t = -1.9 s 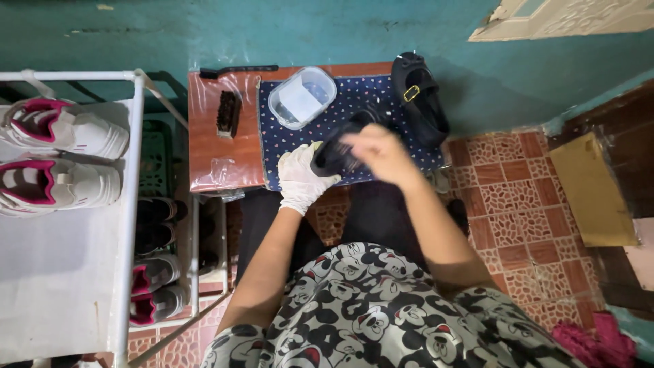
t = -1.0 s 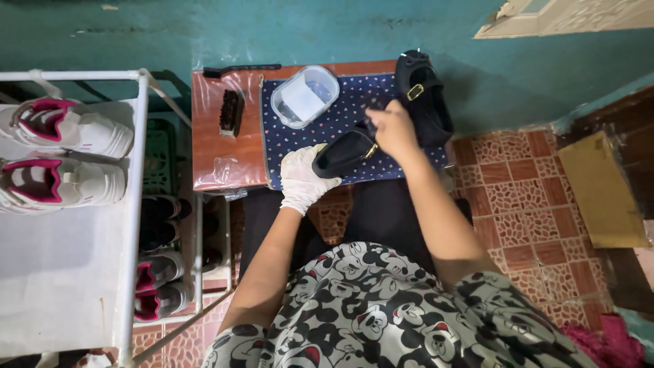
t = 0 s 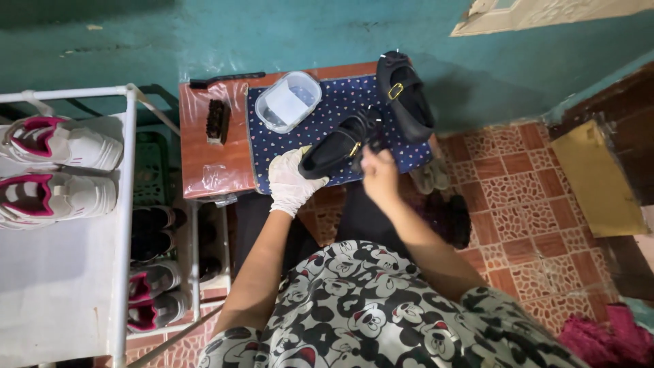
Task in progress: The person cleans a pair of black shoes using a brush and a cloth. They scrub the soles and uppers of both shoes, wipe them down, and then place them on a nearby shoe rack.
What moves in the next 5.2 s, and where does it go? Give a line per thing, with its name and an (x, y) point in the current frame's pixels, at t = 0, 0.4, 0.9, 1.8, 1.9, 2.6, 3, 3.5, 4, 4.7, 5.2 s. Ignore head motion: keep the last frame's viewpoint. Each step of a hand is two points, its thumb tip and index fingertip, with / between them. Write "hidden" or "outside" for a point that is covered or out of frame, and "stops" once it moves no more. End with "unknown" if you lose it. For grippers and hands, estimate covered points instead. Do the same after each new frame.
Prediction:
black buckle shoe: (338, 145) (336, 139) (347, 124) (344, 125) (344, 125) (344, 125) (344, 125) (352, 127) (380, 120) (375, 124) (362, 113)
black buckle shoe: (405, 96) (405, 96) (405, 96) (405, 91) (404, 91) (411, 91) (292, 102) (302, 142) (334, 127) (334, 129) (326, 122)
dark patterned cloth: (369, 149) (367, 179) (387, 162) (424, 141) (420, 140) (416, 144) (316, 200) (352, 191) (393, 172) (401, 145) (382, 137)
clear plastic container: (288, 101) (288, 101) (288, 101) (277, 85) (271, 86) (257, 81) stops
left hand: (328, 181)/(309, 149) (329, 179)/(305, 146) (353, 173)/(327, 137) (274, 116)/(271, 113) (270, 115)/(267, 111) (303, 142)/(298, 126) (314, 132)/(270, 101) (305, 154)/(294, 131) (337, 132)/(319, 117) (346, 143)/(332, 133) (335, 149)/(315, 133)
right hand: (363, 162)/(361, 152) (368, 180)/(361, 170) (386, 165)/(384, 153) (418, 137)/(433, 110) (416, 139)/(429, 111) (410, 131)/(423, 119) (322, 210)/(314, 173) (351, 189)/(352, 160) (396, 177)/(384, 153) (387, 139)/(398, 128) (363, 144)/(376, 124)

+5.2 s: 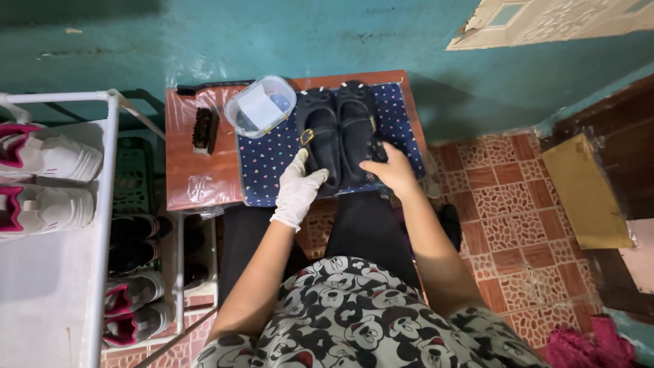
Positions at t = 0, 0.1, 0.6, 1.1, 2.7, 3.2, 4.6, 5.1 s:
black buckle shoe: (357, 133) (345, 133) (327, 132) (325, 137) (306, 148) (300, 140) stops
black buckle shoe: (320, 140) (310, 141) (293, 144) (289, 144) (346, 133) (339, 124) stops
dark patterned cloth: (377, 158) (368, 155) (353, 154) (383, 142) (456, 151) (356, 147) (368, 129) (349, 66)
left hand: (328, 169)/(308, 150) (318, 169)/(296, 152) (307, 173)/(284, 155) (325, 196)/(283, 146) (330, 112)/(342, 87) (357, 188)/(353, 158) (356, 182)/(357, 162) (358, 182)/(360, 160)
right hand: (358, 165)/(371, 144) (347, 164)/(364, 141) (334, 163)/(349, 138) (361, 139)/(371, 121) (455, 147)/(468, 133) (361, 146)/(360, 133) (366, 121)/(370, 112) (353, 71)/(354, 58)

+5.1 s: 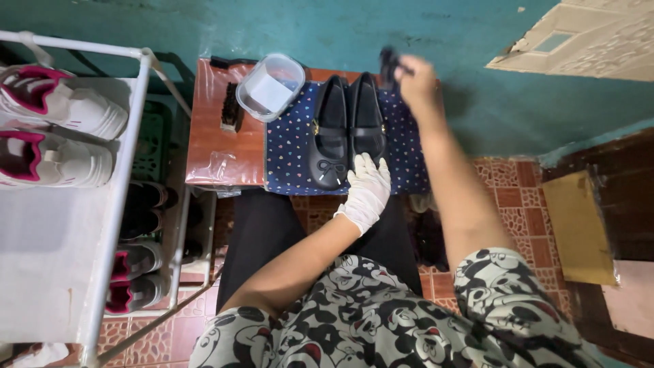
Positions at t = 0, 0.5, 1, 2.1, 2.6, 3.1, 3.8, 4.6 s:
black buckle shoe: (367, 126) (365, 131) (364, 132) (360, 127) (363, 131) (358, 111) (359, 130) (359, 131)
dark patterned cloth: (388, 67) (375, 103) (397, 114) (361, 131) (426, 117) (348, 140) (376, 120) (374, 123)
right hand: (391, 73)/(395, 61) (378, 106)/(380, 96) (401, 113)/(404, 105) (369, 138)/(366, 120) (449, 97)/(450, 99) (351, 148)/(349, 124) (366, 109)/(373, 105) (371, 115)/(368, 117)

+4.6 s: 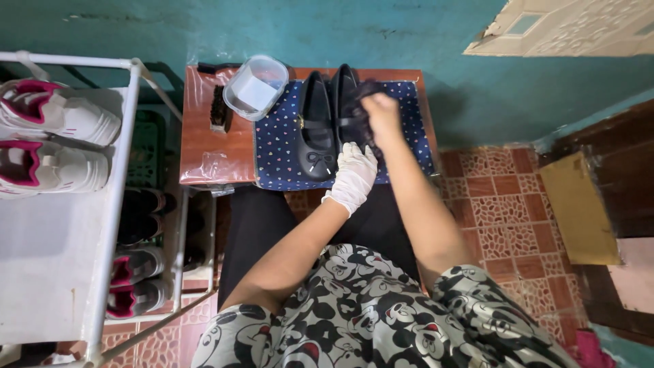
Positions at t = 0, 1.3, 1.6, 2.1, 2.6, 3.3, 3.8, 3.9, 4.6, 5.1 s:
black buckle shoe: (317, 125) (317, 125) (308, 119) (310, 109) (310, 113) (316, 125) (316, 121) (314, 121) (316, 119) (320, 125)
black buckle shoe: (349, 118) (341, 93) (350, 121) stops
dark patterned cloth: (363, 107) (321, 129) (318, 125) (293, 115) (295, 117) (380, 76) (298, 152) (295, 153) (301, 145) (381, 114)
left hand: (362, 164)/(366, 146) (360, 162)/(365, 152) (333, 170)/(304, 141) (335, 173)/(308, 147) (333, 172)/(305, 146) (330, 182)/(296, 136) (309, 183)/(287, 137) (308, 184)/(287, 138) (310, 182)/(285, 138) (311, 183)/(282, 135)
right hand: (360, 99)/(357, 102) (323, 133)/(322, 123) (321, 129)/(322, 120) (287, 128)/(305, 119) (290, 125)/(302, 126) (397, 69)/(382, 66) (294, 166)/(295, 154) (295, 162)/(299, 157) (303, 152)/(307, 141) (397, 105)/(383, 103)

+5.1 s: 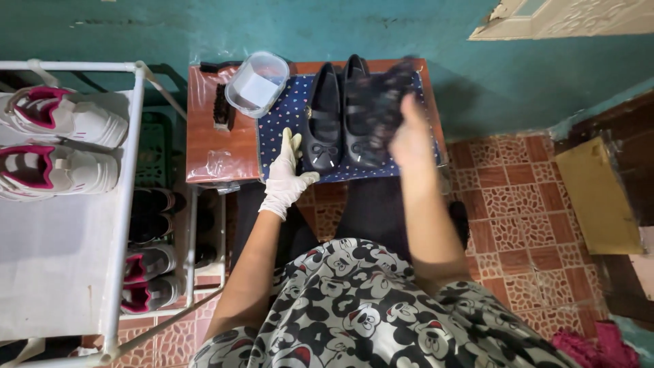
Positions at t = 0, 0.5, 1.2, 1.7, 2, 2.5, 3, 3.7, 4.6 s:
black buckle shoe: (324, 118) (328, 112) (313, 112) (312, 114) (315, 114) (332, 107) (330, 109) stops
black buckle shoe: (359, 112) (364, 105) (374, 110) (366, 111) (366, 111) (366, 111) (370, 105) (369, 119) (368, 120)
dark patterned cloth: (384, 102) (343, 128) (378, 133) (373, 131) (416, 100) (365, 128) (463, 86) (422, 113) (400, 125)
left hand: (316, 176)/(286, 129) (336, 176)/(326, 133) (315, 166)/(297, 135) (320, 167)/(300, 134) (324, 167)/(307, 134) (340, 165)/(326, 126) (374, 168)/(368, 133) (385, 170)/(361, 148) (391, 175)/(365, 146)
right hand: (400, 92)/(386, 92) (344, 138)/(351, 131) (380, 113)/(379, 110) (381, 112)/(376, 114) (431, 88)/(421, 96) (379, 125)/(377, 126) (487, 71)/(480, 63) (436, 93)/(429, 92) (411, 129)/(409, 127)

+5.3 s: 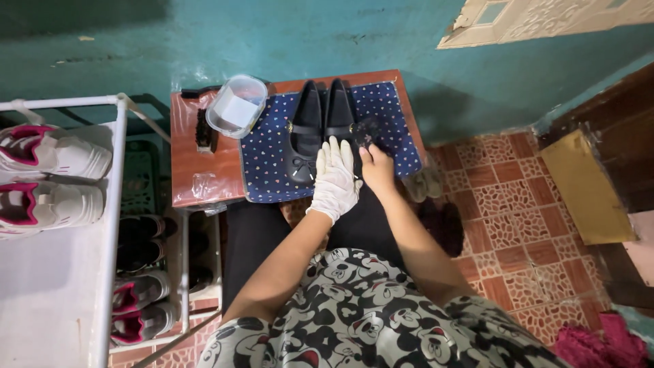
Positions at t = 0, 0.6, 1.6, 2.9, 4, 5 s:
black buckle shoe: (306, 132) (304, 128) (302, 118) (300, 127) (299, 125) (306, 128)
black buckle shoe: (340, 126) (339, 130) (339, 121) (338, 112) (340, 119) (344, 131)
dark patterned cloth: (366, 133) (371, 113) (274, 125) (314, 144) (309, 138) (353, 65)
left hand: (360, 183)/(344, 143) (353, 189)/(336, 152) (352, 190)/(339, 157) (354, 188)/(340, 161) (350, 186)/(335, 158) (356, 186)/(341, 155)
right hand: (362, 148)/(364, 146) (366, 128)/(370, 124) (297, 143)/(287, 129) (310, 147)/(306, 129) (306, 135)/(309, 121) (353, 60)/(357, 54)

